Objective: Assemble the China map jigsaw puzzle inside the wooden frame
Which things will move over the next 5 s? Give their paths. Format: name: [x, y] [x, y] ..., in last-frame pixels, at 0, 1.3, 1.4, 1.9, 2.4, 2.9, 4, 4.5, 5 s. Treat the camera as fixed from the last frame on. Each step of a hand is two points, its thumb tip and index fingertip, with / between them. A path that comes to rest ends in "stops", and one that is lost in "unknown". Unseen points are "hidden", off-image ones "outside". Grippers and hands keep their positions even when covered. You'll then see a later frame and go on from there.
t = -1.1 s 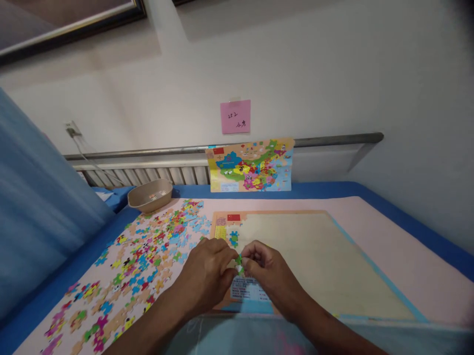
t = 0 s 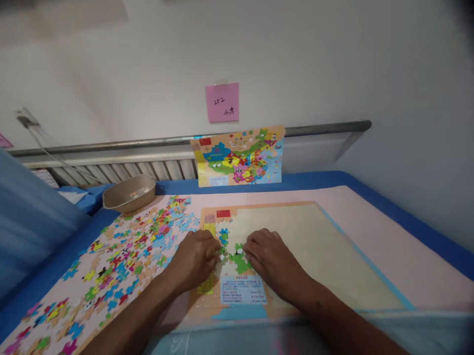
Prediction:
green and white puzzle piece: [224, 254] hidden hidden [231, 245] stops

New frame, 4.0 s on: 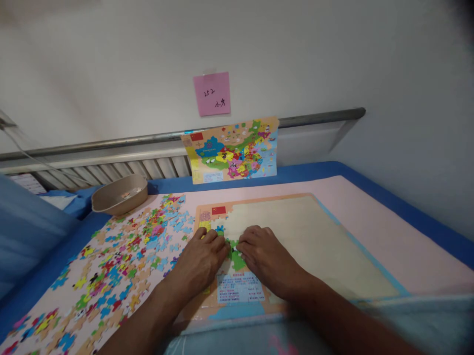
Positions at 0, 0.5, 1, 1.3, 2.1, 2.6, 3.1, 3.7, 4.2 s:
left hand: [225, 255]/[226, 253] [217, 244]/[222, 248] [224, 252]/[232, 254] [225, 255]/[232, 256] [216, 246]/[216, 256] [218, 252]/[219, 261] stops
right hand: [241, 253]/[241, 257] [241, 254]/[242, 258] [240, 253]/[241, 257] [240, 252]/[241, 256] [246, 241]/[245, 248] [244, 243]/[241, 250] [244, 246]/[240, 249] [245, 253]/[241, 250] [246, 253]/[241, 251]

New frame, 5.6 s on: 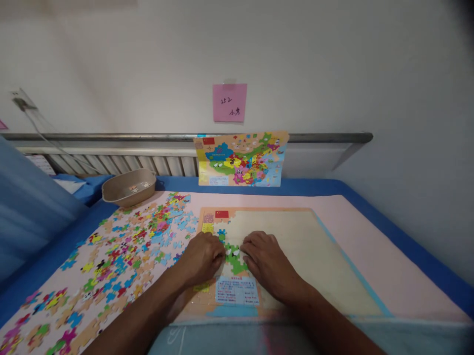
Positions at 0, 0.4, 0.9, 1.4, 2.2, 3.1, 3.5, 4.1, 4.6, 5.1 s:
green puzzle piece: hidden [250, 252] [250, 252] [250, 252] [250, 252] [252, 253] [251, 254] [249, 262] stops
left hand: [216, 253]/[218, 262] [188, 254]/[189, 262] [136, 262]/[138, 261] [148, 266]/[152, 265] [152, 266]/[153, 267] [159, 269]/[158, 269] [160, 268]/[159, 269] stops
right hand: [246, 255]/[242, 255] [253, 239]/[249, 243] [252, 242]/[250, 247] [254, 238]/[250, 244] [259, 246]/[255, 250] [258, 255]/[254, 253] [258, 255]/[255, 255] [252, 260]/[250, 258] stops

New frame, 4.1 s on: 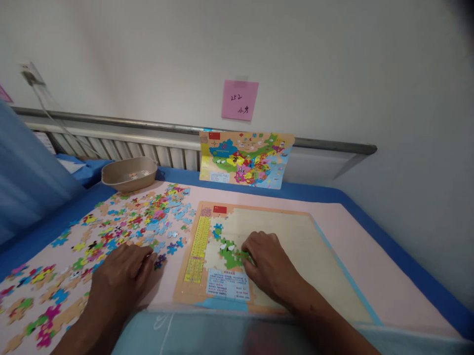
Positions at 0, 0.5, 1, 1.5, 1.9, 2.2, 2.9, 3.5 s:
left hand: [153, 253]/[153, 254] [154, 254]/[153, 256] [156, 255]/[154, 257] [154, 257]/[155, 258] [155, 257]/[156, 259] [161, 258]/[164, 265] [221, 258]/[231, 256] [223, 262]/[229, 267]
right hand: [246, 256]/[244, 254] [247, 258]/[243, 256] [246, 258]/[243, 256] [249, 254]/[247, 254] [254, 246]/[251, 253] [254, 246]/[253, 254] [252, 252]/[250, 254] [246, 256]/[246, 254]

